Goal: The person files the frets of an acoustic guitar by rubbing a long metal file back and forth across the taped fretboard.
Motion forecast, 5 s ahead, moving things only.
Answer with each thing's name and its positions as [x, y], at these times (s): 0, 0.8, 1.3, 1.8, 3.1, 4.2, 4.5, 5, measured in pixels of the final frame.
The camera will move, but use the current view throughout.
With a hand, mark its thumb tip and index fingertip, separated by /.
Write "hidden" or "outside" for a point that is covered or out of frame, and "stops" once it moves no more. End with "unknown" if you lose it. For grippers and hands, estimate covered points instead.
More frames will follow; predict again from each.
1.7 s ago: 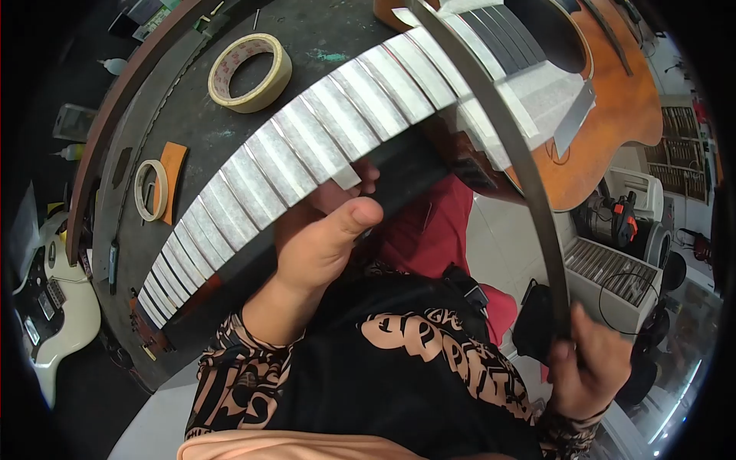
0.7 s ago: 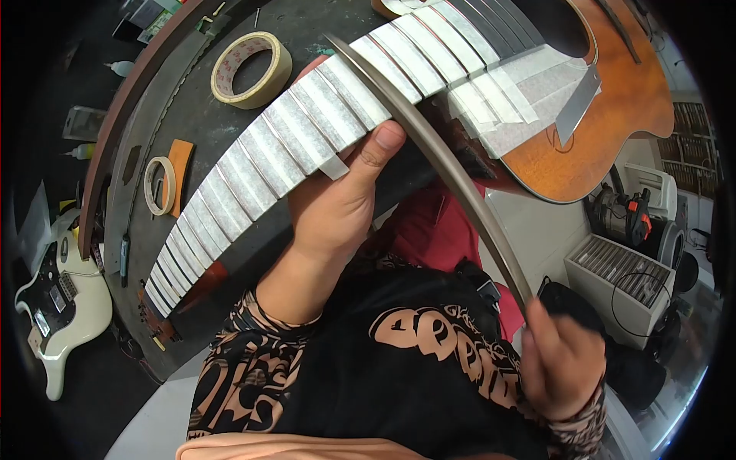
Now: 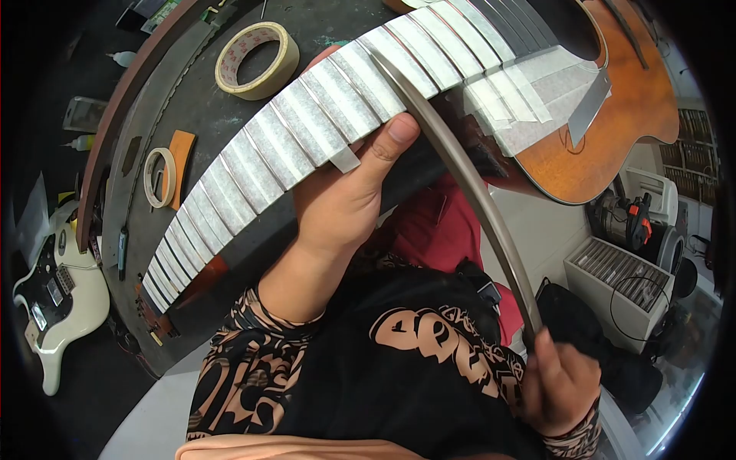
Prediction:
long metal file: [469, 182] [426, 110] [468, 188] [459, 170] [463, 175] [580, 307] [543, 309] [543, 307]
left hand: [401, 123]/[355, 69] [366, 112]/[378, 78] [397, 122]/[358, 65] [372, 112]/[376, 70] [360, 111]/[373, 72] [391, 130]/[334, 60] [409, 135]/[337, 58] [393, 150]/[332, 76]
right hand: [542, 360]/[540, 327] [520, 289]/[509, 222] [536, 372]/[540, 338] [528, 356]/[535, 317] [531, 341]/[533, 308] [552, 326]/[555, 323] [523, 322]/[521, 329] [517, 308]/[513, 315]

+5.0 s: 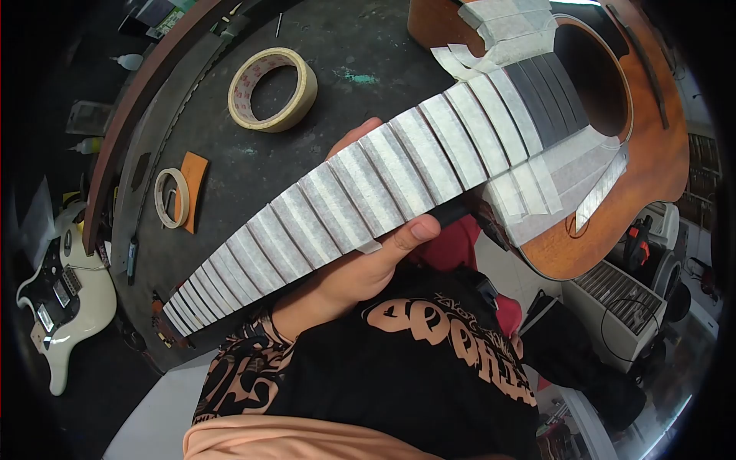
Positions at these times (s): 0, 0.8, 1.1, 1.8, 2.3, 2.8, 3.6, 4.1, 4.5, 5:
long metal file: [535, 324] [536, 321] [535, 322] [629, 352] [512, 221] [513, 220] [423, 153] [427, 162] [495, 192] [529, 241]
acoustic guitar with taped fretboard: [488, 124] [487, 116] [489, 121] [480, 133] [468, 141] [464, 139] [461, 138] [467, 132] stops
left hand: [411, 231]/[354, 128] [374, 187]/[399, 156] [383, 192]/[410, 166] [420, 197]/[411, 151] [439, 203]/[431, 155] [437, 216]/[429, 159] [432, 213]/[451, 176] [444, 215]/[448, 168] [443, 215]/[435, 161] [443, 226]/[439, 166]
right hand: [510, 322]/[506, 328] [514, 337]/[506, 336] [513, 336]/[507, 337] [581, 385]/[607, 372] [521, 374]/[521, 358] [516, 375]/[517, 361] [495, 302]/[476, 244] [492, 292]/[472, 238] [507, 370]/[507, 341] [510, 400]/[513, 382]

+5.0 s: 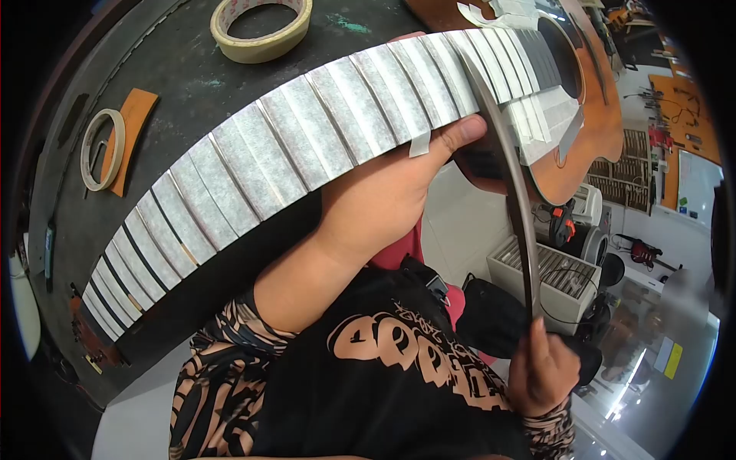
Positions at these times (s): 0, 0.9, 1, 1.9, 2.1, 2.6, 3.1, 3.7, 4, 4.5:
long metal file: [514, 182] [500, 132] [502, 150] [508, 175] [496, 181] [487, 118] [492, 149] [617, 213] [590, 269] [559, 260]
acoustic guitar with taped fretboard: [499, 64] [498, 63] [510, 67] [500, 78] [496, 82] [499, 81] [495, 86] [516, 82] [504, 62] [491, 64]
left hand: [477, 140]/[457, 96] [468, 148]/[452, 104] [476, 136]/[456, 96] [439, 102]/[432, 73] [436, 101]/[426, 72] [454, 104]/[440, 77] [430, 103]/[421, 69] [472, 121]/[461, 71] [451, 108]/[437, 52] [459, 129]/[379, 33]
right hand: [523, 342]/[535, 312] [520, 293]/[528, 258] [519, 299]/[526, 265] [530, 323]/[536, 299] [517, 328]/[528, 306] [520, 235]/[520, 190] [519, 274]/[520, 233] [568, 320]/[574, 278] [537, 322]/[543, 301] [528, 294]/[526, 287]

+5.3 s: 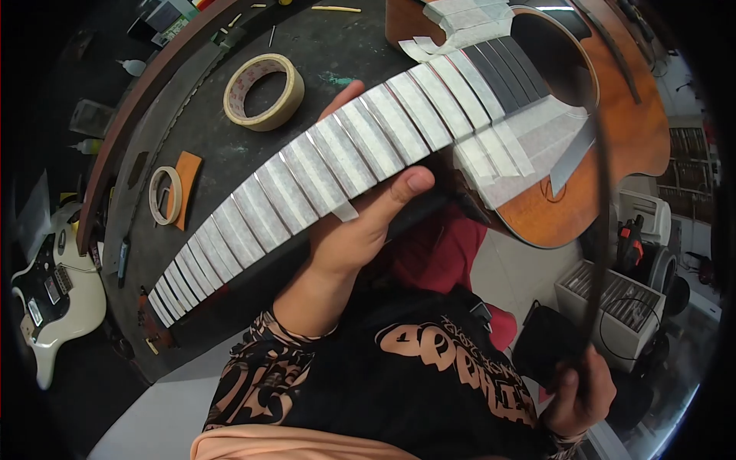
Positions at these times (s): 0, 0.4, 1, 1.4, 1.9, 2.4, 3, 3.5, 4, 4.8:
long metal file: [603, 207] [479, 218] [466, 142] [524, 247] [522, 238] [520, 235] [511, 232] [486, 215] [469, 162] [479, 247]
left hand: [435, 176]/[357, 87] [434, 170]/[372, 95] [437, 171]/[373, 95] [440, 177]/[379, 98] [439, 178]/[380, 99] [426, 167]/[375, 91] [437, 177]/[409, 124] [423, 163]/[403, 114] [432, 176]/[412, 116] [391, 160]/[379, 115]
right hand: [572, 373]/[588, 339] [537, 367]/[538, 344] [524, 339]/[509, 293] [525, 368]/[519, 352] [522, 373]/[515, 350] [521, 372]/[511, 346] [522, 369]/[518, 347] [520, 354]/[513, 331] [518, 331]/[517, 285] [522, 388]/[528, 358]

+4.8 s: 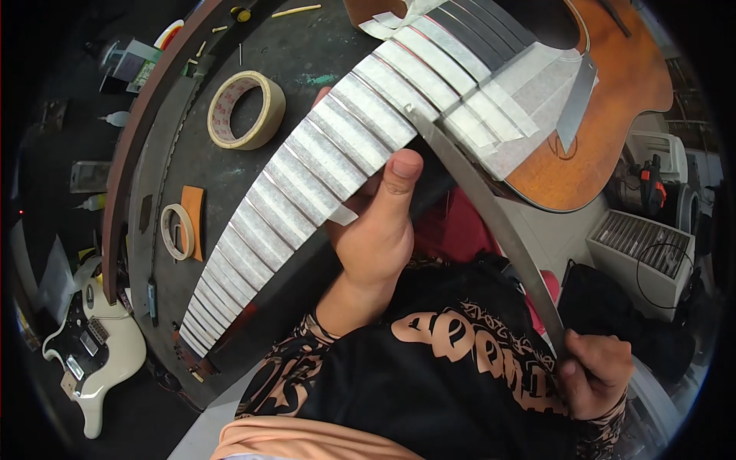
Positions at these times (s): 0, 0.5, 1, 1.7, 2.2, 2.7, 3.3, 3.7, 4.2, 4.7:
long metal file: [497, 221] [385, 102] [456, 203] [439, 164] [489, 219] [491, 222] [493, 232] [401, 129] [388, 107] [353, 85]
acoustic guitar with taped fretboard: [437, 63] [436, 63] [436, 63] [435, 80] [436, 74] [439, 80] [438, 83] [435, 83] [447, 72] [423, 77]
left hand: [379, 151]/[356, 107] [449, 205]/[424, 170] [536, 279]/[536, 266] [530, 262]/[528, 252] [528, 253]/[525, 250] [527, 255]/[525, 251] [532, 249]/[532, 245] [535, 254]/[536, 249] [499, 277]/[502, 271] [522, 267]/[525, 262]
right hand: [563, 365]/[566, 334] [484, 201]/[447, 141] [549, 342]/[544, 304] [530, 338]/[517, 294] [548, 367]/[548, 334] [552, 361]/[550, 332] [553, 362]/[555, 331] [512, 288]/[490, 221] [517, 253]/[491, 181] [486, 217]/[439, 125]

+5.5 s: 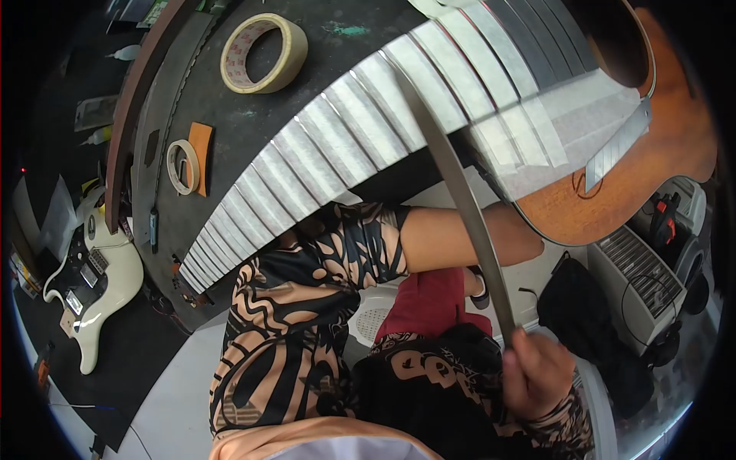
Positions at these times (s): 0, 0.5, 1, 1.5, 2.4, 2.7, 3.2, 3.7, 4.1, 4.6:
long metal file: [459, 190] [456, 150] [419, 102] [390, 60] [561, 195] [509, 209] [501, 209] [456, 115] [408, 75] [419, 71]
acoustic guitar with taped fretboard: [469, 63] [487, 73] [497, 96] [511, 102] [490, 44] [472, 33] [477, 30] [496, 45] [498, 50] [515, 67]
left hand: [522, 260]/[529, 254] [533, 255]/[540, 249] [534, 252]/[542, 247] [524, 259]/[532, 253] [531, 256]/[539, 248] [561, 254]/[609, 237] [553, 256]/[604, 224] [561, 261]/[599, 222] [559, 248]/[587, 218] [568, 257]/[591, 231]
right hand: [508, 354]/[511, 326] [507, 331]/[510, 292] [488, 297]/[483, 239] [483, 249]/[464, 171] [539, 364]/[551, 346] [522, 362]/[526, 352] [515, 361]/[519, 346] [511, 293]/[503, 247] [489, 262]/[470, 195] [490, 266]/[477, 206]

